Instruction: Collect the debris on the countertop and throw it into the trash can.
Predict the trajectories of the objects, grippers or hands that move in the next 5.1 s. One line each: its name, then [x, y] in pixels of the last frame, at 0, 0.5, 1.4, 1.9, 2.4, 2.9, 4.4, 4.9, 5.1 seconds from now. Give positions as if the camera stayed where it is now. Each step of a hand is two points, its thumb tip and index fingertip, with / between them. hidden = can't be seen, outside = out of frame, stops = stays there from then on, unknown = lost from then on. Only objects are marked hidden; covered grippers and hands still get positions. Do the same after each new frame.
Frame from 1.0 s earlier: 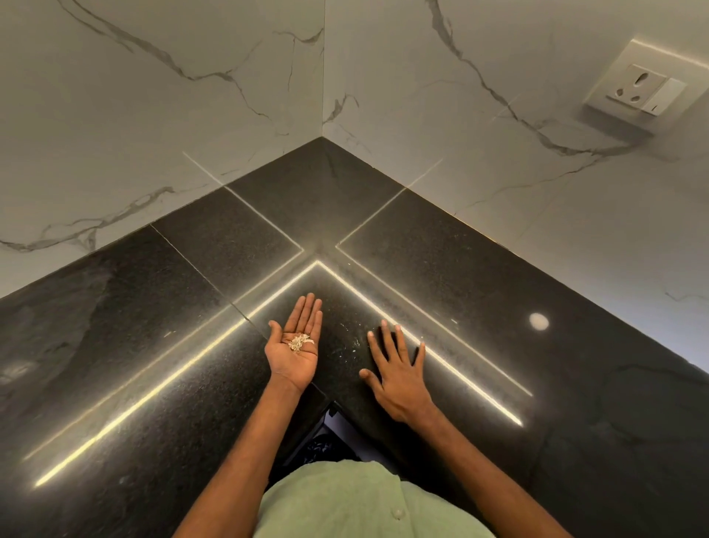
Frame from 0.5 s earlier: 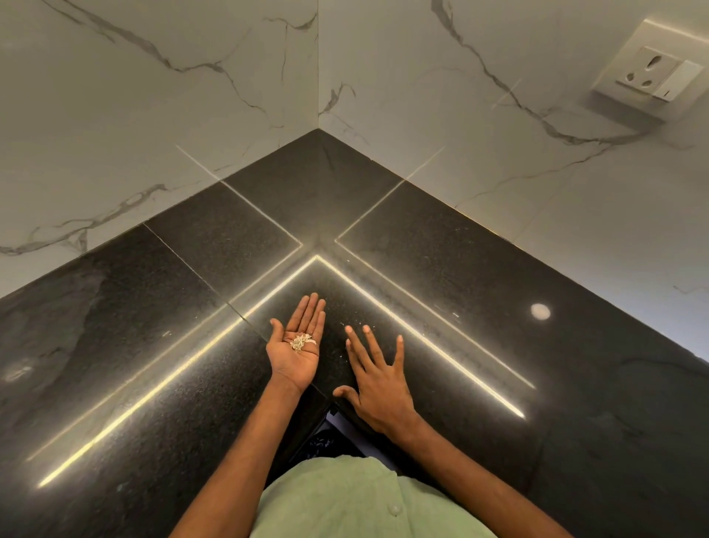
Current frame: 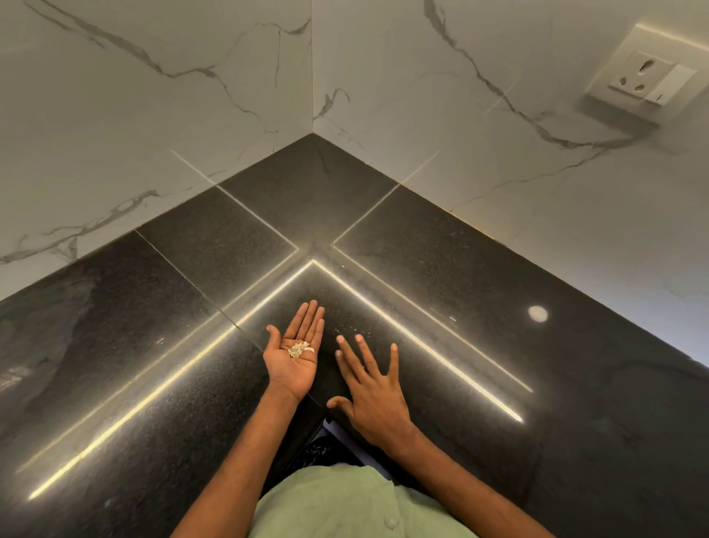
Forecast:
pile of pale food scraps: [299, 349] [304, 352] [292, 345] [287, 346] [286, 351] [287, 350] [284, 358] [271, 356] [272, 360]
small white crumbs: [348, 359] [349, 362] [335, 379] stops
left hand: [276, 322]/[314, 309] [280, 324]/[320, 312] [261, 320]/[305, 305] [255, 320]/[300, 305] [254, 328]/[297, 311] [255, 328]/[296, 311] [264, 332]/[299, 315] [246, 333]/[281, 315] [247, 335]/[283, 317]
right hand: [328, 397]/[345, 350] [336, 399]/[360, 356] [346, 366]/[377, 333] [340, 365]/[336, 329] [317, 400]/[342, 344] [312, 418]/[342, 377] [391, 348]/[412, 318] [345, 374]/[339, 339] [344, 391]/[332, 357]

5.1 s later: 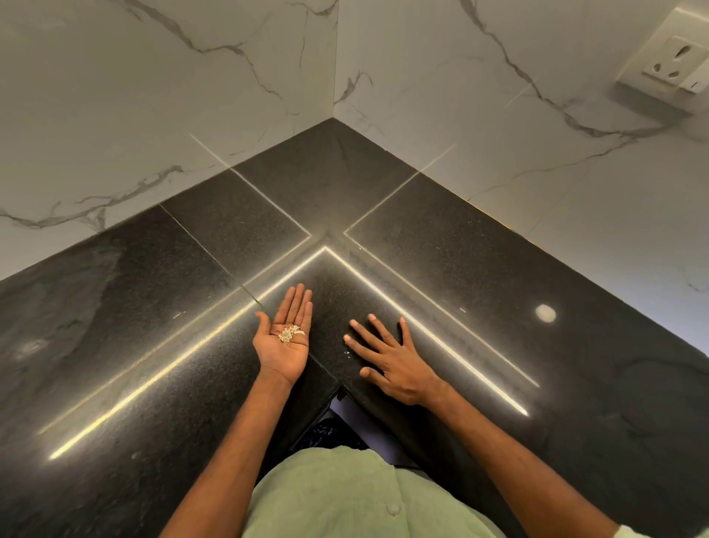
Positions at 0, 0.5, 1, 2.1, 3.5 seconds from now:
pile of pale food scraps: [289, 334] [293, 344] [308, 345] [322, 442] [359, 439]
left hand: [266, 309]/[301, 294] [266, 321]/[301, 305] [288, 317]/[317, 302] [299, 419]/[322, 388] [353, 408]/[346, 385]
right hand: [359, 367]/[347, 334] [328, 394]/[347, 367] [311, 330]/[302, 317] [361, 334]/[346, 306] [359, 438]/[329, 418]

